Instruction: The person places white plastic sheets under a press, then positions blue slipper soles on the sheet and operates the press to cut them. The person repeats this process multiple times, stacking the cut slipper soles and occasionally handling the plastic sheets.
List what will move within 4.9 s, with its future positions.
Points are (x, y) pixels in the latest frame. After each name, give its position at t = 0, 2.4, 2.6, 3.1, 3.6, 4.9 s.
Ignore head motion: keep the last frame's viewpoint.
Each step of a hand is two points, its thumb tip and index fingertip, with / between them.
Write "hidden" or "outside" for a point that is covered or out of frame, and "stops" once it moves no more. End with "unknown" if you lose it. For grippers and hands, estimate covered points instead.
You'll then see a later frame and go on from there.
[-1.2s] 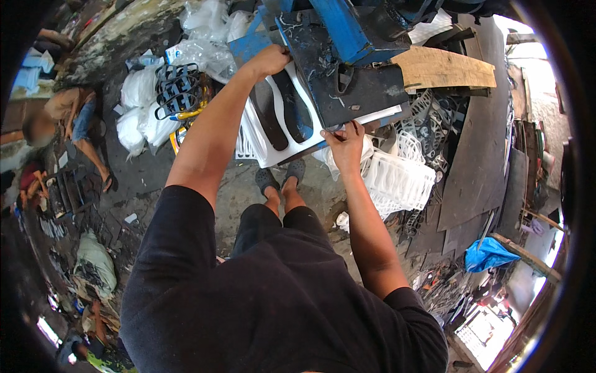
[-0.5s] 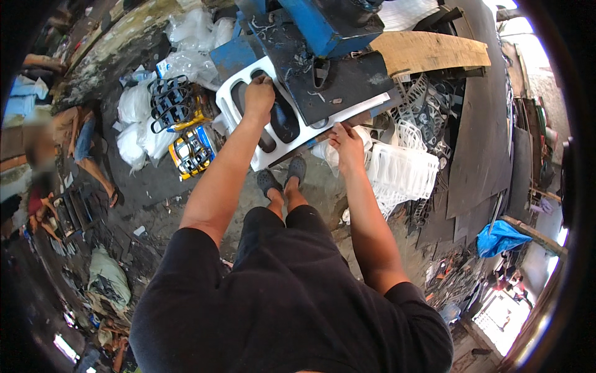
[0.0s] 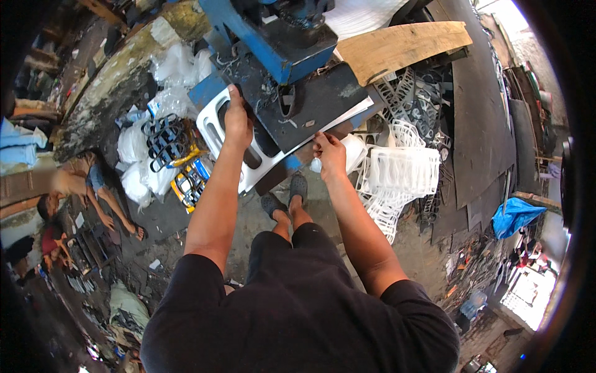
white plastic sheets with sole-shaped cutouts: (247, 140) (307, 166) (242, 118) (249, 151) (246, 152) (255, 157)
blue sole-shaped cutting die: hidden hidden hidden (266, 132) (252, 139) (331, 184)
left hand: (230, 87)/(251, 89) (422, 7)/outside (272, 157)/(252, 140) (273, 167)/(258, 156) (240, 123)/(251, 136) (332, 203)/(323, 167)

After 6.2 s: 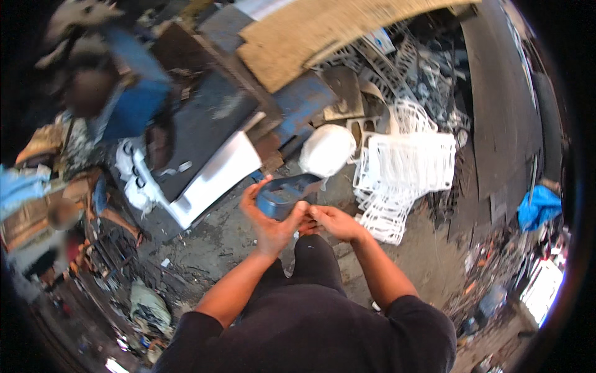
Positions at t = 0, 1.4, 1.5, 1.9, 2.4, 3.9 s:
white plastic sheets with sole-shaped cutouts: (191, 191) (173, 174) (168, 178) (163, 176) (170, 173) (171, 178)
blue sole-shaped cutting die: (287, 194) (155, 202) (154, 193) (166, 166) (185, 158) hidden
left hand: (302, 207)/(261, 183) (182, 173)/(189, 167) (181, 173)/(188, 168) (177, 172)/(181, 173) (177, 169)/(182, 170) (164, 106)/(167, 98)
right hand: (312, 205)/(305, 207) (175, 242)/(167, 208) (171, 226)/(165, 194) (179, 197)/(173, 171) (219, 188)/(235, 181) (216, 188)/(230, 170)

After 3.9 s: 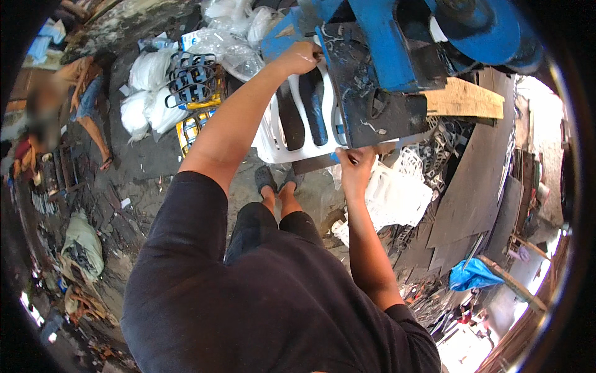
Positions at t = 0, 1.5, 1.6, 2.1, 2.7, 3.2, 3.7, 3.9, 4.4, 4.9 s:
white plastic sheets with sole-shaped cutouts: (303, 121) (302, 123) (305, 120) (302, 108) (295, 100) (363, 158) stops
left hand: (322, 61)/(322, 55) (315, 64)/(319, 79) (318, 61)/(325, 78) (313, 43)/(338, 54) (309, 41)/(329, 51) unknown
right hand: (340, 153)/(358, 147) (353, 147)/(347, 146) (356, 146)/(350, 144) (370, 136)/(364, 134) (368, 134)/(363, 130) (556, 140)/(561, 145) unknown

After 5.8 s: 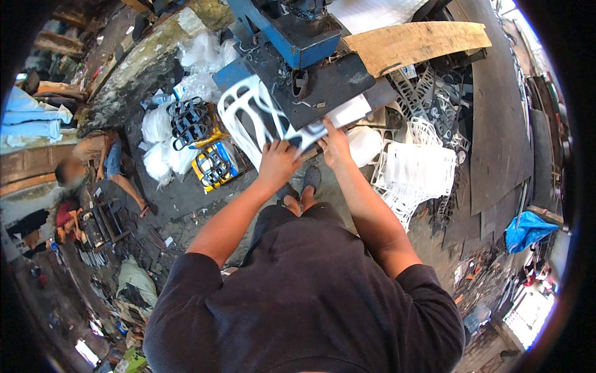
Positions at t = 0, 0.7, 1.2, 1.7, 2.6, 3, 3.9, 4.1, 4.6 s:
white plastic sheets with sole-shaped cutouts: (261, 121) (258, 137) (246, 133) (249, 127) (263, 130) (263, 130) (263, 130) (263, 130) (254, 129)
blue sole-shaped cutting die: (284, 126) (278, 132) (283, 129) (290, 128) (341, 160) (341, 183) (349, 168) (383, 150) (325, 104)
left hand: (299, 159)/(293, 150) (261, 113)/(273, 121) (270, 115)/(279, 111) (264, 103)/(272, 104) (340, 182)/(333, 145) (347, 194)/(345, 162) (362, 172)/(346, 153) (393, 163)/(375, 141) (267, 142)/(247, 139)
right hand: (326, 120)/(322, 121) (310, 147)/(306, 147) (256, 106)/(271, 88) (275, 106)/(285, 91) (352, 156)/(355, 142) (359, 172)/(355, 168) (372, 167)/(362, 172) (400, 143)/(389, 132) (326, 152)/(330, 112)

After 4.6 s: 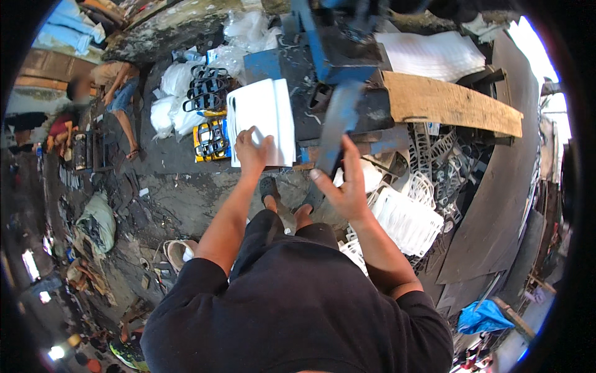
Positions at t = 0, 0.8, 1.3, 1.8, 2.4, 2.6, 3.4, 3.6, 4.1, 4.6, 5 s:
blue sole-shaped cutting die: (337, 126) (293, 130) (278, 123) (271, 116) (273, 123) stops
left hand: (270, 139)/(252, 128) (271, 118)/(275, 119) (258, 125)/(262, 122) (258, 128)/(263, 124) (252, 96)/(258, 88) (248, 106)/(255, 86) (254, 136)/(257, 130) (263, 148)/(266, 141) (255, 138)/(252, 128) (259, 92)/(263, 89) (254, 101)/(249, 91)
right hand: (318, 172)/(338, 136) (280, 154)/(292, 137) (264, 149)/(274, 129) (259, 138)/(267, 120) (281, 166)/(282, 163) (277, 167)/(282, 163) (304, 152)/(314, 147) (304, 150)/(310, 148) (301, 152)/(313, 146) (269, 165)/(285, 144) (270, 165)/(292, 151)

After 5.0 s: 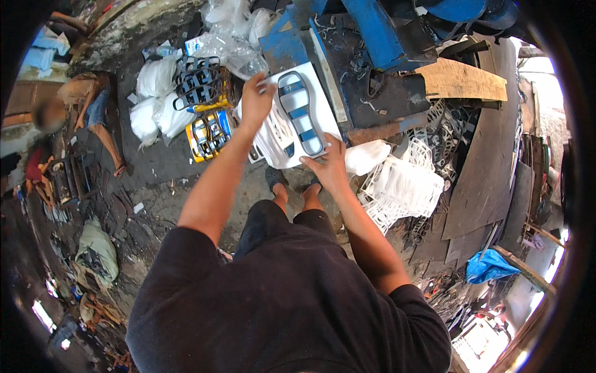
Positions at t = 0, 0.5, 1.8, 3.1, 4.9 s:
white plastic sheets with sole-shaped cutouts: (291, 117) (291, 124) (313, 105) (303, 94) (372, 75)
left hand: (278, 88)/(267, 77) (280, 114)/(267, 107) (302, 64)/(314, 48) (311, 64)/(317, 71) (496, 182)/(492, 169)
right hand: (309, 156)/(330, 138) (328, 159)/(321, 161) (324, 127)/(346, 128) (362, 129)/(358, 127) (474, 171)/(494, 180)

